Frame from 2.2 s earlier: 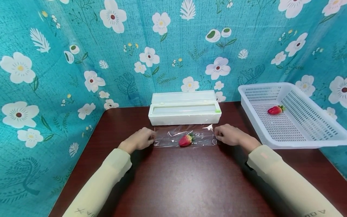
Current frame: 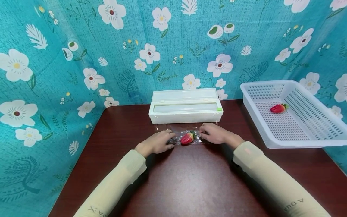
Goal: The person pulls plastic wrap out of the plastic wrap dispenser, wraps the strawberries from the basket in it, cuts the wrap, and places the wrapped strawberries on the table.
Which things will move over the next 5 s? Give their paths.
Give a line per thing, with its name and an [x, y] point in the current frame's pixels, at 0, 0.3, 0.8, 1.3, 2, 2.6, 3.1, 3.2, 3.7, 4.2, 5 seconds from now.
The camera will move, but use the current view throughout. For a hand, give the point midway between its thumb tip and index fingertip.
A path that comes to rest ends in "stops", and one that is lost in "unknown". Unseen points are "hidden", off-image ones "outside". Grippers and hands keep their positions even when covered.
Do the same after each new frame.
red strawberry: [188, 139] [187, 138] [187, 138] [187, 138] [187, 138] [187, 138] [187, 138] [187, 138] [187, 138] [188, 138] [187, 130]
left hand: [178, 142] [177, 142] [175, 142] [171, 143] [161, 145] [160, 146] [160, 143] [160, 142] [160, 144] [160, 142] [159, 131]
right hand: [204, 136] [204, 137] [204, 137] [208, 133] [219, 142] [220, 142] [219, 139] [219, 139] [219, 139] [219, 138] [219, 128]

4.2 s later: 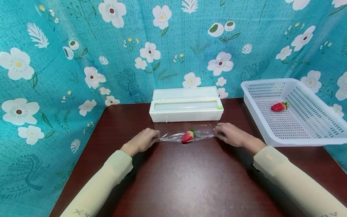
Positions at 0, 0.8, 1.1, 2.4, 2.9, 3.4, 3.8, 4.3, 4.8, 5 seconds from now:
red strawberry: [188, 136] [187, 128] stops
clear plastic wrap sheet: [188, 133] [187, 128] stops
left hand: [160, 140] [160, 130] [161, 128] [163, 124] [162, 127] [161, 126] [162, 129] stops
right hand: [219, 136] [219, 127] [219, 127] [219, 126] [219, 126] [220, 125] [220, 124] [219, 128] stops

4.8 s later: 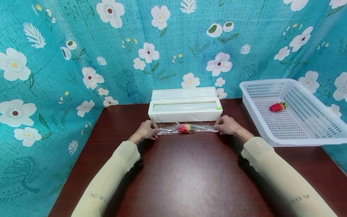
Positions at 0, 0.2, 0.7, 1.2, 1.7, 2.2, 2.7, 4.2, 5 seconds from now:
clear plastic wrap sheet: [186, 127] [186, 127] [186, 127] [186, 127] [186, 127] [187, 126] [186, 127] [205, 124] [205, 124]
left hand: [161, 131] [161, 130] [162, 130] [162, 130] [162, 131] [162, 129] [161, 129] [211, 104] [223, 111]
right hand: [218, 128] [219, 128] [219, 128] [218, 127] [218, 127] [218, 127] [218, 126] [218, 106] [221, 113]

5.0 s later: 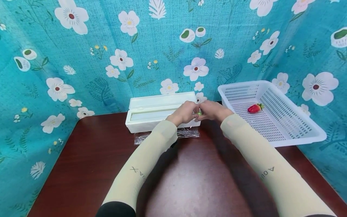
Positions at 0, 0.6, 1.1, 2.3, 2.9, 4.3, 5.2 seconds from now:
green slide cutter tab: [200, 113] hidden hidden hidden hidden [127, 122] [128, 122]
left hand: [201, 115] [202, 115] [204, 114] [196, 116] [168, 119] [133, 124] [133, 124]
right hand: [200, 118] [201, 118] [199, 117] [196, 113] [197, 112] [196, 111] [200, 111]

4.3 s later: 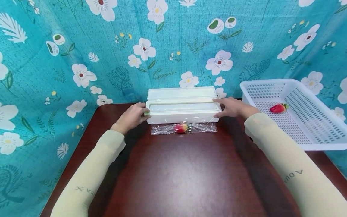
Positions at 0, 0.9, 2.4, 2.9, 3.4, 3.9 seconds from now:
red strawberry: [182, 128] [182, 128] [182, 128] [185, 137] [186, 143] [185, 139]
clear plastic wrap sheet: [184, 127] [184, 127] [184, 127] [186, 135] [187, 142] [186, 138]
left hand: [152, 116] [152, 116] [157, 132] [158, 139] [159, 142] [159, 134]
right hand: [216, 107] [220, 108] [219, 130] [222, 139] [225, 143] [224, 139]

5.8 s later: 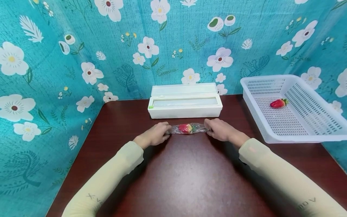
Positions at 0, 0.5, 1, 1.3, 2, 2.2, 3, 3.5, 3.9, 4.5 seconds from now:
red strawberry: [187, 128] [186, 130] [190, 137] [191, 138] [190, 137] [189, 138] [191, 135] [189, 132] stops
clear plastic wrap sheet: [188, 128] [187, 130] [191, 137] [191, 138] [189, 137] [187, 138] [188, 135] [187, 132] stops
left hand: [173, 133] [172, 133] [175, 140] [176, 142] [177, 140] [178, 141] [177, 138] [184, 134] [184, 134] [188, 132]
right hand: [211, 131] [212, 132] [217, 138] [215, 138] [202, 137] [197, 138] [195, 138] [193, 135] [192, 134] [190, 134]

